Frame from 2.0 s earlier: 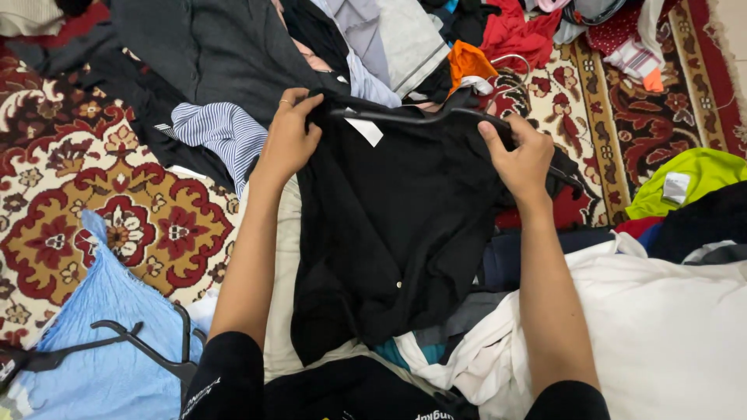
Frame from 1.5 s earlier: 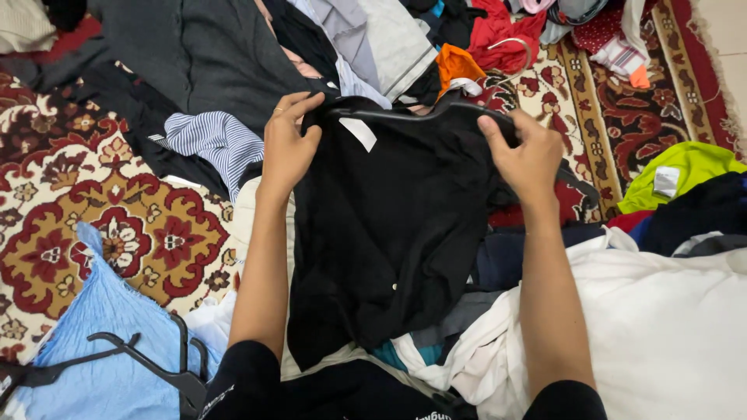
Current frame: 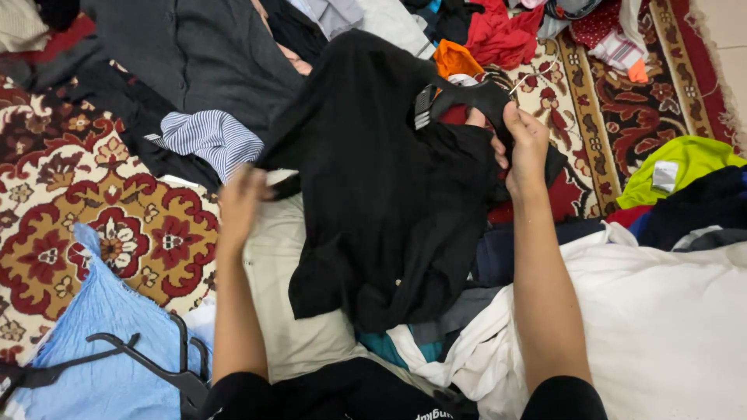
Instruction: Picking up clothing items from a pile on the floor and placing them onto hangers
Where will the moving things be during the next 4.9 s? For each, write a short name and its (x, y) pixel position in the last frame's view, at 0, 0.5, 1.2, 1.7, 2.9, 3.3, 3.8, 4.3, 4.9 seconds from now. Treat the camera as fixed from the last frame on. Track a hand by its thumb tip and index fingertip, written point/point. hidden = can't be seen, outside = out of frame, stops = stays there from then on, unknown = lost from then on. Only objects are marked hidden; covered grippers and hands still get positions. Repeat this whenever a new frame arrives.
black buttoned cardigan: (385, 192) (381, 205) (391, 238) (391, 226) (385, 220) (388, 211) (395, 220) (390, 240) (391, 229)
black hanger with metal hook: (476, 97) (445, 112) (408, 147) (407, 116) (341, 115) (354, 114) (367, 119) (387, 140) (409, 121)
left hand: (261, 173)/(262, 171) (205, 183)/(198, 171) (360, 141)/(363, 141) (341, 146)/(330, 141) (310, 147)/(298, 149) (323, 148)/(304, 147) (333, 147)/(318, 143) (360, 161)/(342, 147) (346, 149)/(334, 135)
right hand: (509, 103)/(496, 121) (474, 115)/(480, 141) (413, 155)/(425, 154) (452, 126)/(456, 125) (483, 148)/(478, 114) (478, 152)/(473, 112) (473, 127)/(476, 111) (419, 157)/(425, 143) (447, 138)/(455, 127)

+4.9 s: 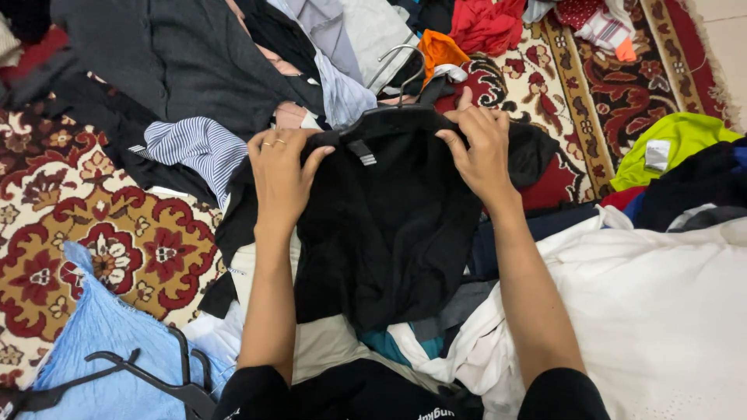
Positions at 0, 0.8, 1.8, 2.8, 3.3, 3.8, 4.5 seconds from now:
black buttoned cardigan: (383, 228) (386, 211) (376, 124) (346, 137) (357, 145) (361, 150) (334, 164)
black hanger with metal hook: (394, 117) (349, 108) hidden hidden hidden hidden (285, 34)
left hand: (332, 149)/(319, 135) (307, 149)/(298, 147) (225, 76)/(218, 75) (374, 250)/(368, 234) (388, 341)/(379, 336) (328, 223)/(288, 196) (230, 226)/(210, 207)
right hand: (434, 131)/(442, 120) (473, 111)/(501, 73) (545, 98)/(546, 93) (440, 178)/(436, 163) (447, 204)/(467, 213) (464, 173)/(493, 177) (461, 199)/(455, 198)

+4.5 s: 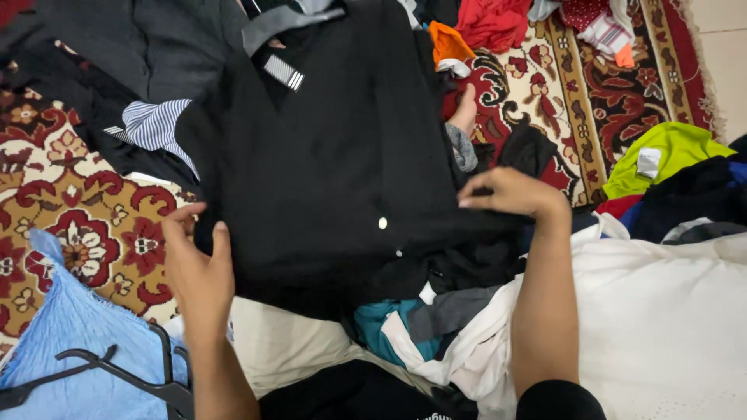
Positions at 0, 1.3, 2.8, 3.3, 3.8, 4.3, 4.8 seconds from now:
black buttoned cardigan: (333, 163) (358, 201) (437, 113) (374, 124) (428, 134) (470, 162) (669, 310)
black hanger with metal hook: (286, 20) (378, 102) outside outside outside outside outside
left hand: (219, 226)/(198, 205) (281, 128)/(267, 113) (400, 212)/(370, 173) (244, 199)/(249, 182) (305, 256)/(295, 256) (276, 287)/(277, 242) (414, 376)/(438, 328)
right hand: (462, 204)/(455, 202) (456, 135)/(460, 119) (607, 100)/(621, 91) (572, 96)/(585, 89) (616, 126)/(637, 115) outside outside

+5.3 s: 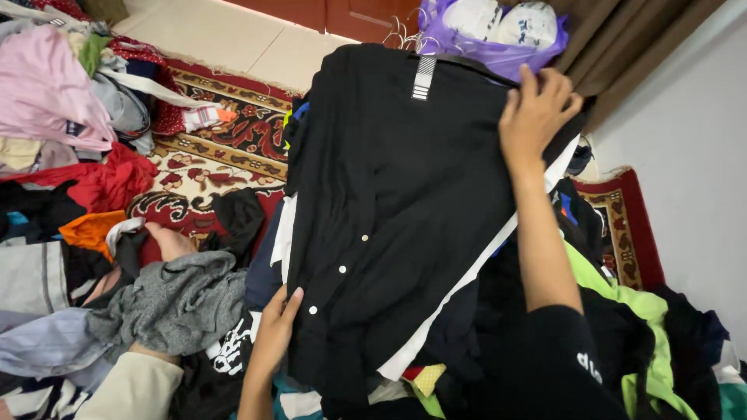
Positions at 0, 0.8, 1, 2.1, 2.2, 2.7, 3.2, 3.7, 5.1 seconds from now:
black buttoned cardigan: (409, 192) (432, 177) (395, 190) stops
black hanger with metal hook: (455, 61) (423, 70) hidden hidden hidden hidden hidden hidden hidden
gray knit long-sleeve top: (181, 303) (181, 303) (181, 303) (118, 315) (105, 313) (50, 350) (66, 359) outside outside
black T-shirt with white slogan: (224, 359) (224, 359) (224, 359) (224, 359) (224, 359) (224, 359) (221, 342) (187, 273) (71, 278)
left hand: (300, 291)/(307, 278) (285, 314)/(280, 301) (261, 329)/(261, 312) (187, 330)/(152, 341) (171, 323)/(167, 326) (99, 363)/(67, 376) (126, 379)/(105, 386) (152, 362)/(96, 382) (37, 400)/(23, 398)
right hand: (514, 94)/(522, 69) (316, 243)/(314, 244) (253, 271)/(255, 272) (168, 282)/(157, 277) (160, 270)/(141, 257) (203, 217)/(206, 190) (203, 267)/(217, 259) (214, 189)/(215, 191) (213, 184)/(207, 165)

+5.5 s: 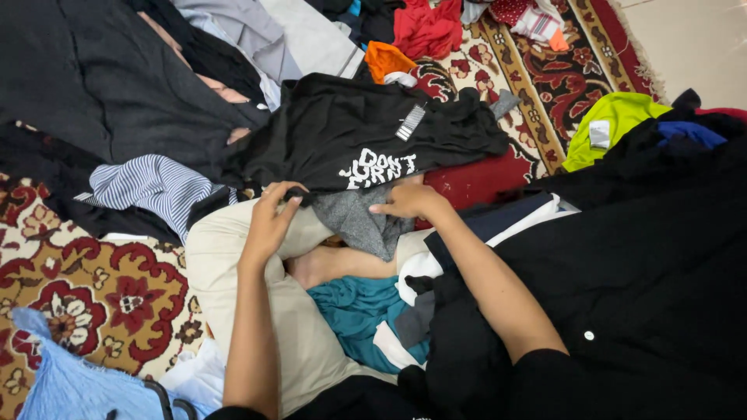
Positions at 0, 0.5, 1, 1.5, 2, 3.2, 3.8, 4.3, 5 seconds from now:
gray knit long-sleeve top: (360, 219) (360, 219) (360, 219) (360, 219) (354, 179) (383, 162) (384, 170) (400, 155) (373, 173)
black T-shirt with white slogan: (368, 138) (361, 182) (362, 186) (323, 326) (342, 317) stops
left hand: (300, 196)/(307, 187) (300, 225)/(296, 240) (282, 183)/(282, 185) (290, 246)/(312, 255) (320, 166)/(307, 181) (401, 206)/(371, 174) (369, 194)/(351, 187) (281, 157)/(290, 158) (329, 210)/(315, 223)
right hand: (371, 209)/(393, 210) (430, 173)/(448, 153) (433, 159)/(435, 159) (374, 193)/(398, 198) (394, 167)/(395, 169) (406, 191)/(397, 185) (394, 167)/(424, 179) (476, 107)/(475, 108) (461, 111)/(465, 105)

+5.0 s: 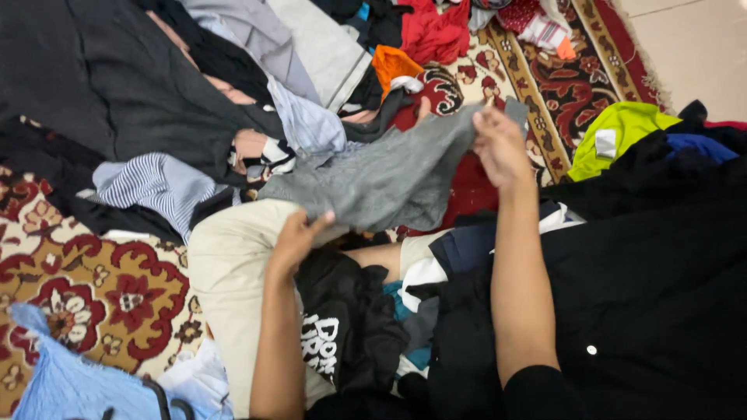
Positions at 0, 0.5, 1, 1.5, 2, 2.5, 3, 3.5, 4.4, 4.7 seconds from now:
gray knit long-sleeve top: (385, 181) (398, 177) (420, 103) (391, 162) (390, 163) (385, 156) stops
black T-shirt with white slogan: (344, 324) (344, 324) (344, 324) (344, 324) (344, 324) (353, 328) (311, 244) (294, 177) (301, 173) (297, 179)
left hand: (337, 214)/(322, 226) (285, 192)/(272, 161) (284, 117)/(244, 71) (310, 199)/(305, 174) (319, 236)/(316, 211) (330, 311)/(318, 282) (208, 225)/(186, 223) (196, 206)/(183, 194) (200, 223)/(193, 236) (172, 242)/(159, 234)
right hand: (474, 118)/(478, 113) (549, 159)/(561, 135) (597, 96)/(598, 81) (476, 185)/(465, 180) (443, 185)/(447, 177) (385, 252)/(362, 220) (400, 254)/(423, 234) (402, 149)/(384, 114) (413, 138)/(414, 138) (425, 163)/(432, 152)

